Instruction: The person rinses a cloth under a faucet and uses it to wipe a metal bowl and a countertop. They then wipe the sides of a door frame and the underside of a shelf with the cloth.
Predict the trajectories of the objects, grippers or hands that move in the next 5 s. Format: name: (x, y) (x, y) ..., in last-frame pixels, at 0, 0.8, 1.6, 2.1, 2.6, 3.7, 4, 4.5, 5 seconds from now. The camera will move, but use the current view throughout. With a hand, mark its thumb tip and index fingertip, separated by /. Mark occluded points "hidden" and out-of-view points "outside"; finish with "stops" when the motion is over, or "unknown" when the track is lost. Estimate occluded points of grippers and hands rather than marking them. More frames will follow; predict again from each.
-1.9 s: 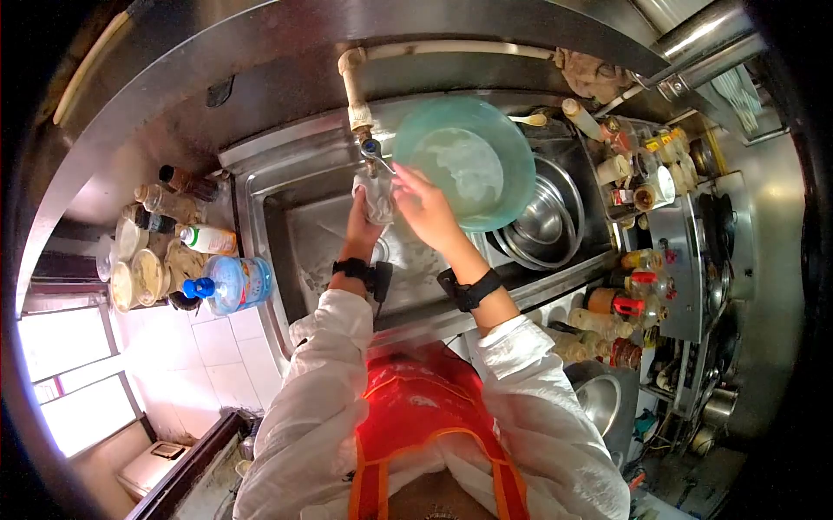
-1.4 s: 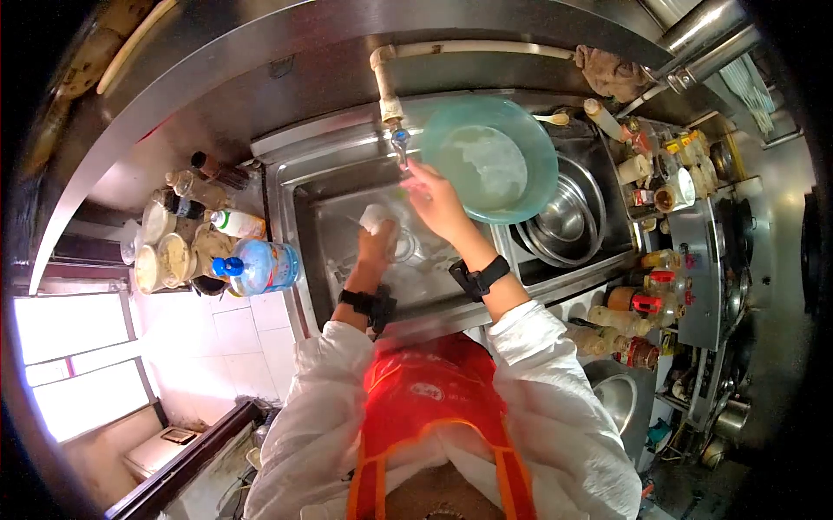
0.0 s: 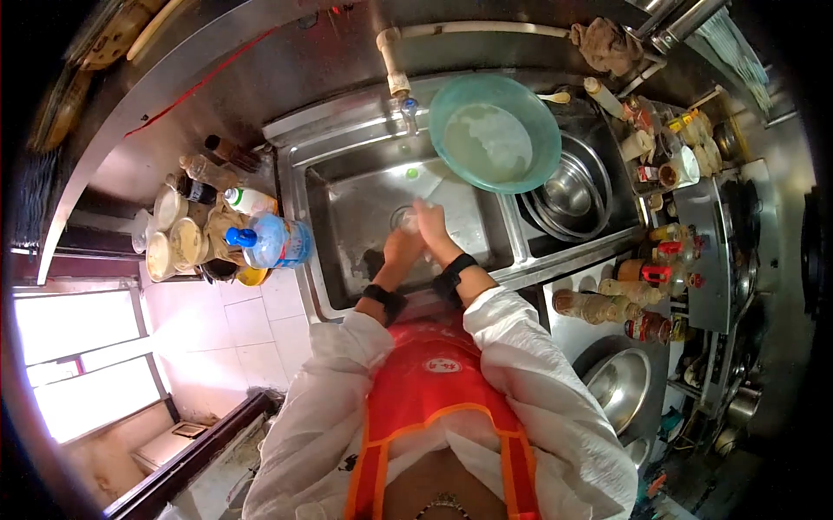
white cloth: (409, 221) (394, 158) (404, 154) (416, 156) (407, 187) (404, 157) stops
left hand: (426, 235)/(414, 234) (413, 163)/(414, 158) (412, 146)/(420, 141) (431, 162)/(435, 155) (421, 206)/(415, 205) (400, 149)/(409, 146) (409, 151)/(413, 147) (425, 162)/(414, 149) (425, 169)/(421, 165)
right hand: (415, 196)/(412, 213) (412, 124)/(422, 130) (422, 131)/(430, 139) (444, 158)/(456, 143) (406, 160)/(403, 171) (420, 155)/(418, 147) (425, 147)/(418, 145) (409, 137)/(402, 135) (394, 158)/(396, 152)

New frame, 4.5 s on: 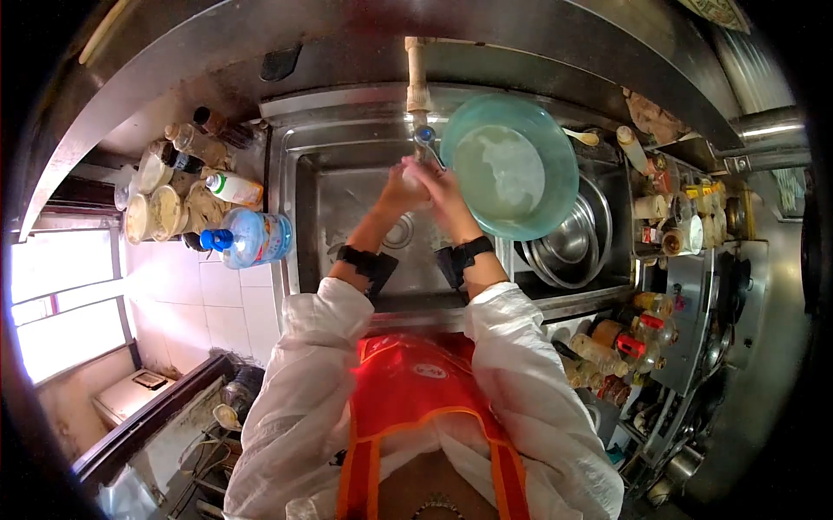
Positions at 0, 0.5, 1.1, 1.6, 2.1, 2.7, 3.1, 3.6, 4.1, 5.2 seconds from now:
white cloth: (411, 177) (407, 178) (415, 185) (407, 171) (380, 202) (380, 272) (398, 275) (422, 368) (477, 397) (562, 396)
large steel bowl with stained bottom: (580, 438) (580, 438) (580, 438) (580, 438) (580, 438) (580, 438) (580, 438) (580, 438) (580, 438) (599, 462)
left hand: (429, 192)/(419, 172) (426, 198)/(424, 190) (423, 203)/(407, 205) (417, 182)/(417, 173) (387, 210)/(389, 210) (372, 276)/(372, 269) (391, 293)/(388, 282) (422, 381)/(428, 363) (474, 409)/(482, 390) (553, 397)/(573, 395)
right hand: (417, 165)/(410, 158) (396, 182)/(399, 171) (418, 166)/(412, 177) (445, 174)/(443, 149) (397, 189)/(437, 148) (415, 298)/(417, 285) (436, 338)/(435, 329) (496, 436)/(495, 430) (500, 476)/(493, 469) (557, 464)/(554, 454)

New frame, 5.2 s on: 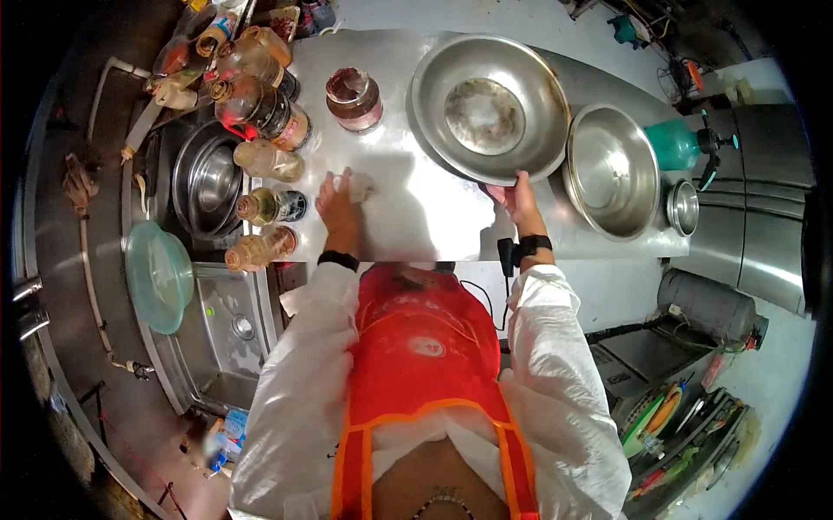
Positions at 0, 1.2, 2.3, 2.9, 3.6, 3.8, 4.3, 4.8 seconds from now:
white cloth: (353, 190) (401, 262) (523, 226) (465, 233) (506, 234) (457, 236) (440, 229) (516, 215)
left hand: (355, 202)/(351, 172) (396, 272)/(393, 257) (481, 223)/(497, 200) (434, 242)/(437, 231) (488, 257)/(495, 240) (443, 258)/(445, 238) (435, 266)/(438, 241) (530, 247)/(532, 233)
right hand: (516, 171)/(497, 171) (417, 276)/(412, 255) (555, 253)/(558, 243) (456, 262)/(453, 245) (487, 258)/(491, 238) (434, 280)/(436, 253) (430, 284)/(425, 248) (516, 252)/(526, 232)

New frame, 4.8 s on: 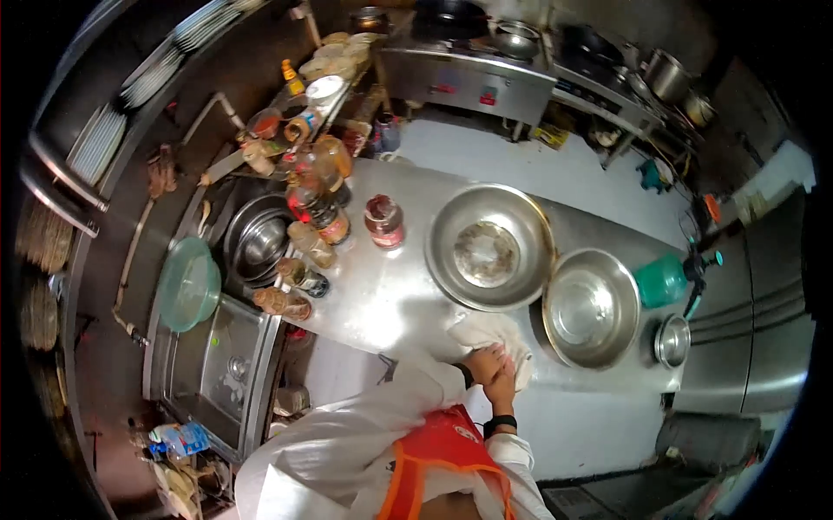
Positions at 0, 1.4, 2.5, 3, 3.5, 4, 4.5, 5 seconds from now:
white cloth: (492, 339) (481, 356) (409, 326) (485, 349) (462, 348) (394, 336) (492, 359) (452, 346)
left hand: (499, 368)/(504, 356) (468, 383)/(477, 371) (398, 352)/(395, 339) (476, 377)/(487, 362) (425, 356)/(432, 348) (375, 357)/(381, 341) (473, 381)/(485, 371) (421, 368)/(423, 357)
right hand: (487, 371)/(500, 355) (458, 383)/(476, 359) (392, 358)/(391, 337) (485, 389)/(492, 367) (435, 373)/(434, 355) (396, 368)/(399, 346) (495, 385)/(507, 365) (444, 363)/(441, 350)

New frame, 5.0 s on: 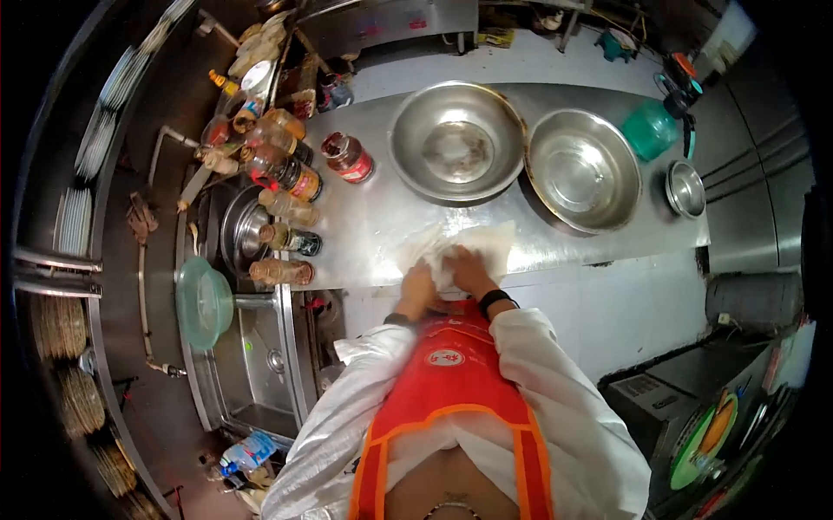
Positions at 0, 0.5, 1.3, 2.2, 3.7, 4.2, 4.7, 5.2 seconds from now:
white cloth: (456, 251) (430, 258) (427, 253) hidden (432, 257) (434, 236) (425, 227) (425, 222)
left hand: (432, 283)/(431, 272) (421, 281)/(414, 272) (479, 255)/(475, 245) (549, 314)/(557, 299) (403, 273)/(399, 268) (418, 241)/(419, 250) (415, 218)/(417, 233) (415, 204)/(416, 217)
right hand: (454, 271)/(447, 258) (440, 277)/(435, 262) (470, 249)/(458, 241) (551, 311)/(551, 297) (421, 267)/(419, 266) (445, 229)/(438, 233) (445, 214)/(439, 223) (447, 212)/(443, 221)

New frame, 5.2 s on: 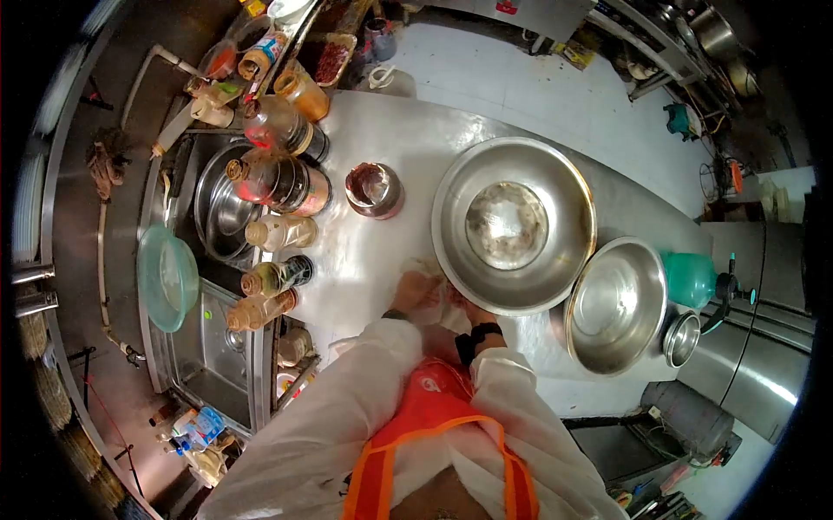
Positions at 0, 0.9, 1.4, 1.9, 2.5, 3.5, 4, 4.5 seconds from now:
white cloth: (440, 292) (438, 294) (464, 345) (418, 329) (475, 349) (600, 371) (607, 371) (625, 367)
left hand: (439, 277)/(433, 292) (441, 286)/(435, 288) (436, 353)/(421, 359) (392, 361)/(391, 359) (466, 374)/(459, 363) (612, 378)/(608, 370) (599, 373)/(593, 383) (627, 382)/(620, 385)
right hand: (466, 284)/(457, 290) (459, 290)/(452, 296) (449, 347)/(445, 352) (399, 334)/(401, 341) (451, 348)/(448, 348) (594, 356)/(596, 352) (588, 368)/(586, 366) (620, 377)/(618, 374)

